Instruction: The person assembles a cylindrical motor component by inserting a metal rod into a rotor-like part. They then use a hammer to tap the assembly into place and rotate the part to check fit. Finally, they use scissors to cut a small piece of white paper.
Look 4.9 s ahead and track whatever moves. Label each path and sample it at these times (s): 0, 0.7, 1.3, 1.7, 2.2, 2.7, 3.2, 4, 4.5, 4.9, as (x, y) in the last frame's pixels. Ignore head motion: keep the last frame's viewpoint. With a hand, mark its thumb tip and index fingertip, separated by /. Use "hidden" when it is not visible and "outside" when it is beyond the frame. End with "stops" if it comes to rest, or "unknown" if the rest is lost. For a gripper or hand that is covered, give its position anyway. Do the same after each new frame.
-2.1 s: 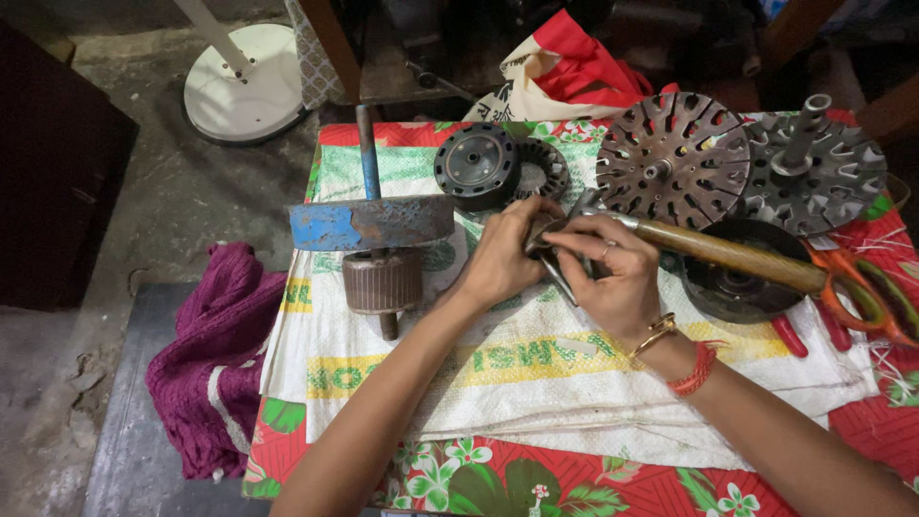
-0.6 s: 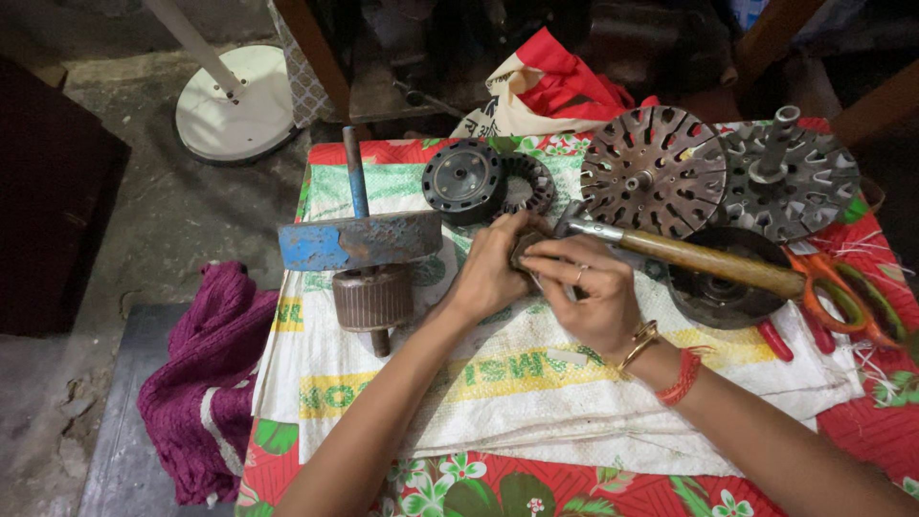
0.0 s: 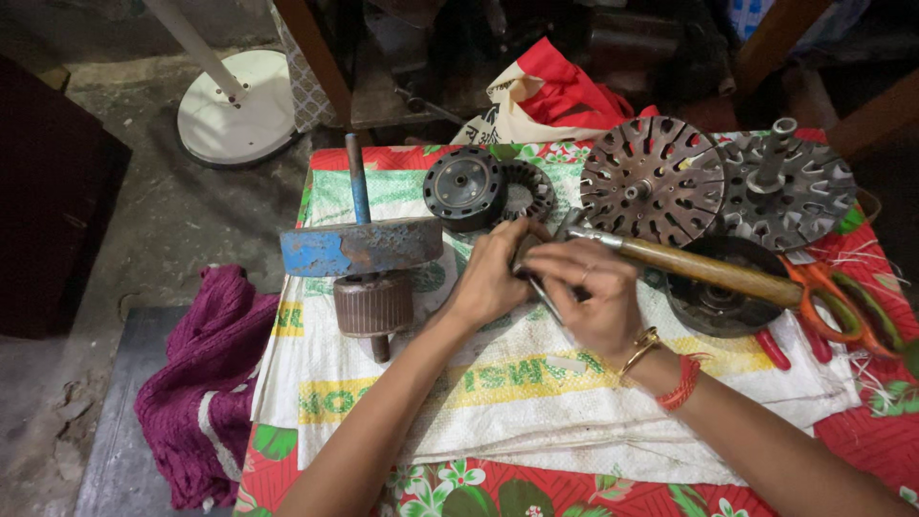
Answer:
left hand: (543, 277)/(543, 234) (541, 274)/(543, 235) (540, 273)/(542, 233) (545, 273)/(542, 233) (539, 275)/(544, 235) (540, 275)/(543, 237) (541, 280)/(544, 240) (550, 282)/(545, 215) (567, 282)/(548, 216) (551, 282)/(527, 208)
right hand: (548, 273)/(533, 259) (547, 272)/(534, 261) (549, 273)/(533, 261) (551, 271)/(535, 258) (545, 281)/(530, 272) (551, 274)/(533, 263) (545, 282)/(525, 271) (558, 269)/(536, 254) (571, 253)/(561, 234) (553, 268)/(536, 250)

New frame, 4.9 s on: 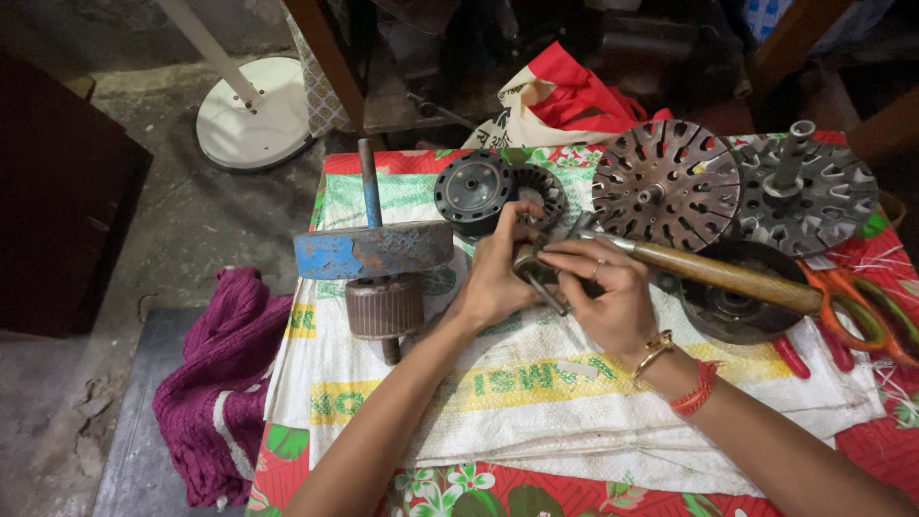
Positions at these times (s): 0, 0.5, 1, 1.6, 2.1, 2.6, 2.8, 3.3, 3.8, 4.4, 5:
left hand: (560, 286)/(536, 212) (552, 285)/(546, 210) (558, 278)/(546, 214) (557, 282)/(549, 220) (559, 279)/(546, 216) (556, 280)/(553, 221) (556, 277)/(550, 217) (555, 279)/(557, 216) (557, 274)/(553, 214) (553, 281)/(552, 216) (544, 277)/(530, 218)
right hand: (562, 272)/(545, 254) (555, 290)/(532, 271) (563, 274)/(545, 255) (565, 276)/(547, 257) (561, 276)/(545, 257) (561, 275)/(544, 258) (565, 274)/(549, 258) (558, 279)/(540, 263) (567, 272)/(549, 257) (562, 275)/(545, 260) (570, 280)/(540, 256)

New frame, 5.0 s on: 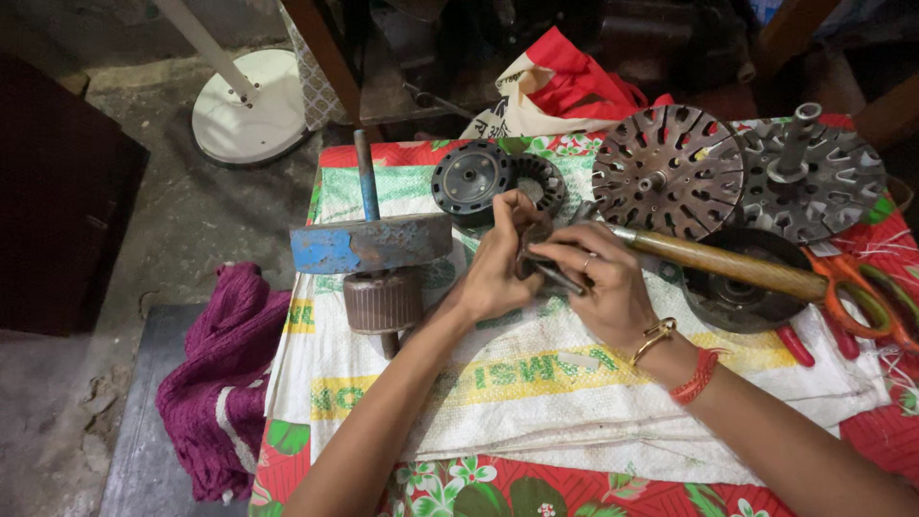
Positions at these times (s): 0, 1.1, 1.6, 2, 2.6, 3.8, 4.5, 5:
left hand: (542, 270)/(526, 209) (541, 271)/(529, 206) (544, 269)/(532, 208) (544, 269)/(533, 208) (546, 277)/(540, 204) (538, 269)/(542, 178) (541, 277)/(546, 188) (542, 278)/(551, 194)
right hand: (568, 272)/(537, 248) (576, 268)/(545, 240) (574, 267)/(546, 239) (574, 269)/(546, 239) (576, 257)/(565, 232) (568, 262)/(545, 244) (574, 258)/(549, 243) (561, 270)/(537, 258)

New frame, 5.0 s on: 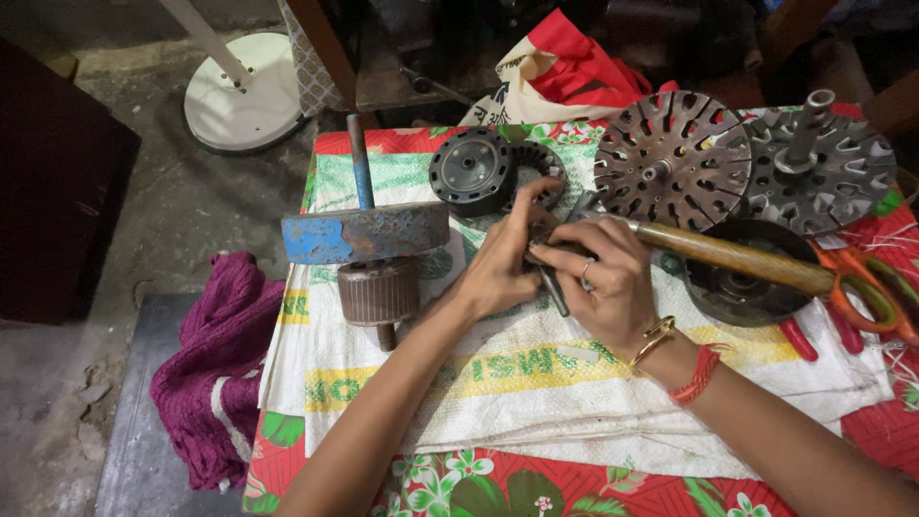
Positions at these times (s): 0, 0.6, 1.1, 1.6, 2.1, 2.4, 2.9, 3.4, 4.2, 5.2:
right hand: (563, 261)/(539, 249) (572, 262)/(545, 245) (570, 262)/(543, 246) (574, 261)/(547, 244) (563, 262)/(539, 250) (558, 266)/(535, 254) (575, 252)/(552, 240) stops

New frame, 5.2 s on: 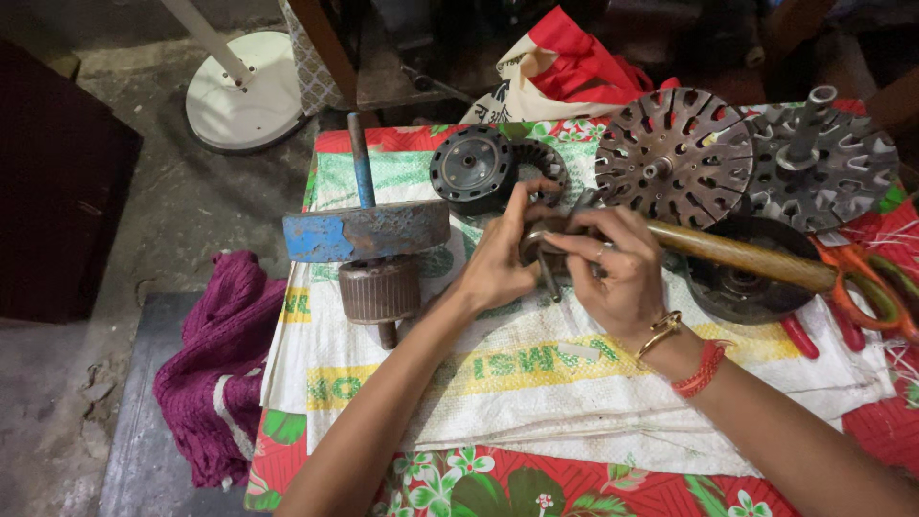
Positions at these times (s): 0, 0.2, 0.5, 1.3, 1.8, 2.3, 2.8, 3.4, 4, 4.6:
left hand: (549, 261)/(555, 185) (546, 262)/(552, 187) (543, 261)/(553, 188) (543, 269)/(561, 191) (560, 269)/(559, 186) (571, 283)/(543, 200) (573, 274)/(515, 209) (543, 268)/(556, 209) (543, 270)/(559, 214) (536, 271)/(556, 211)
right hand: (577, 250)/(553, 235) (575, 251)/(551, 234) (573, 255)/(546, 236) (567, 259)/(542, 245) (584, 245)/(566, 233) (607, 231)/(590, 203) (602, 233)/(585, 204) (578, 248)/(557, 237) (557, 255)/(541, 249) (566, 251)/(550, 243)

